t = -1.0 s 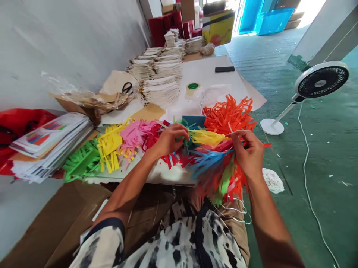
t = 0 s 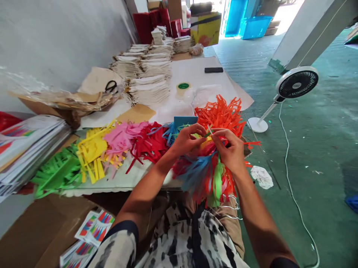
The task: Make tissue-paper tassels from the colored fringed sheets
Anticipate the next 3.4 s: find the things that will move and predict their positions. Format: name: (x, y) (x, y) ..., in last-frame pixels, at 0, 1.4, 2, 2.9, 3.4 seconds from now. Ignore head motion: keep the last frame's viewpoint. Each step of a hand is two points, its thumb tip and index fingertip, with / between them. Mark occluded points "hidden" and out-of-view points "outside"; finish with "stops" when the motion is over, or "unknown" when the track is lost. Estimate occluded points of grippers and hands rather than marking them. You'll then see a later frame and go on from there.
light green fringed sheet: (197, 134) (201, 139) (200, 137) (201, 140) (209, 141)
white string: (230, 207) (230, 203) (229, 203) (230, 205) (234, 217)
left hand: (210, 139)/(206, 134) (207, 137)/(203, 138) (201, 131)/(199, 136) (209, 132)/(206, 131) (225, 128)/(222, 129)

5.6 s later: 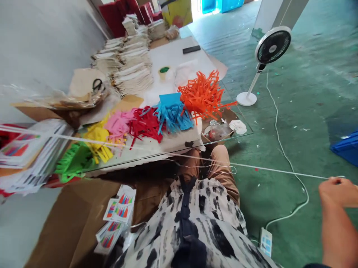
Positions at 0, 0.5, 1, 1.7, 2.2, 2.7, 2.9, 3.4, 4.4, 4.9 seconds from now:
multicolored tassel bundle: hidden hidden outside (93, 155) (154, 173) (168, 194) (173, 201) (179, 209) (172, 205) (169, 204)
white string: (185, 156) (158, 181) (149, 154) (165, 164) (171, 141) (184, 146) (186, 152) (190, 167) (204, 180) (204, 177)
right hand: (338, 171)/(307, 158) (281, 168)/(290, 176) (195, 167)/(186, 152) (181, 154)/(178, 134) (175, 146)/(173, 145) (180, 166)/(180, 159) (179, 168)/(186, 172) (183, 176)/(187, 178) (184, 184)/(186, 179) (184, 181)/(185, 175)

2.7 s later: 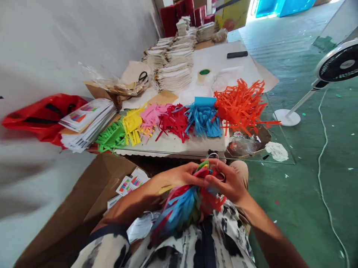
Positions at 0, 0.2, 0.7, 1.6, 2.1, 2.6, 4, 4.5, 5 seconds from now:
multicolored tassel bundle: (187, 201) (189, 209) (193, 220) (202, 223) (202, 223) (203, 214) (214, 169) (200, 158) (198, 153)
white string: (213, 156) (213, 162) (213, 179) (244, 212) (250, 211) (259, 186) (212, 161) (195, 153) (199, 157)
left hand: (211, 186)/(209, 186) (215, 201)/(215, 199) (210, 209)/(209, 216) unknown
right hand: (205, 176)/(204, 167) (202, 177)/(207, 183) (205, 187)/(206, 189) (218, 206)/(219, 198) (222, 204)/(221, 196) (228, 180)/(230, 178) (218, 153)/(223, 159) (213, 162)/(216, 169) (201, 166)/(206, 174)

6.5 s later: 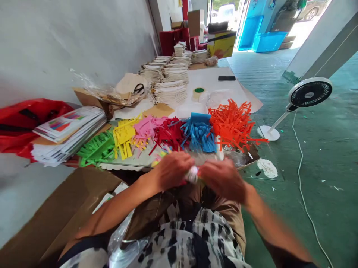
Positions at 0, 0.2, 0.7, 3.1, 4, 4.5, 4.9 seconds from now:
multicolored tassel bundle: (190, 171) (175, 170) (199, 181) hidden (234, 153) stops
white string: (192, 174) (173, 166) (198, 176) hidden hidden (231, 141) (231, 141)
printed white packaging sleeve: (66, 123) (66, 123) (66, 123) (66, 123) (34, 85) (165, 114) (187, 143)
left hand: (183, 168)/(185, 167) (189, 169)/(189, 165) (205, 189)/(204, 180) (96, 129)/(89, 127) outside (162, 155)/(166, 146) (149, 138)/(164, 141)
right hand: (198, 173)/(202, 179) (201, 165)/(205, 174) (206, 163)/(207, 167) unknown

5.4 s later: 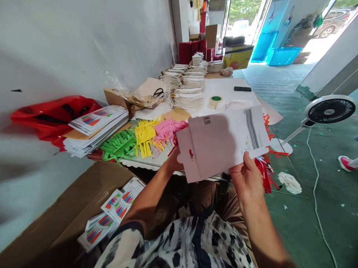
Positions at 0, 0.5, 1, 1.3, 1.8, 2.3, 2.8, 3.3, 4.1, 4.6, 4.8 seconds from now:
printed white packaging sleeve: (223, 143) (197, 161) (213, 190) (226, 178) (226, 176) (212, 175) (212, 149) (219, 187) (218, 200) (218, 206) (222, 202)
right hand: (248, 149)/(247, 141) (214, 218)/(207, 216) (242, 170)/(239, 164) (260, 170)/(259, 173) (250, 168)/(251, 163) (255, 157)/(259, 142) (247, 167)/(246, 168) (236, 161)/(235, 154) (242, 169)/(238, 160) (244, 174)/(233, 172) (244, 176)/(231, 175)

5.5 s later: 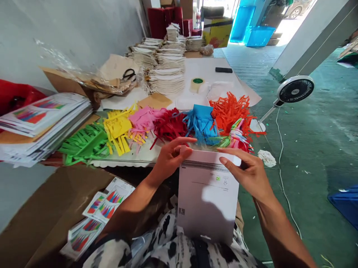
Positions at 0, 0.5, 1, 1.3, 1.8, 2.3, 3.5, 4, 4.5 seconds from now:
printed white packaging sleeve: (208, 196) (206, 196) (206, 194) (205, 193) (205, 196) (194, 191) (189, 189) (191, 189) (197, 179)
left hand: (194, 151)/(196, 142) (204, 166)/(206, 151) (204, 155)/(208, 147) (202, 151)/(205, 145) (200, 155)/(203, 150) (194, 147)/(196, 145) (188, 158)/(188, 147) (183, 151)/(183, 142) (167, 143)/(167, 140)
right hand: (221, 159)/(220, 146) (217, 165)/(216, 154) (221, 153)/(215, 146) (218, 152)/(215, 147) (221, 155)/(217, 154) (202, 148)/(198, 147) (195, 151)/(188, 145) (205, 156)/(199, 147) (213, 181)/(209, 176)

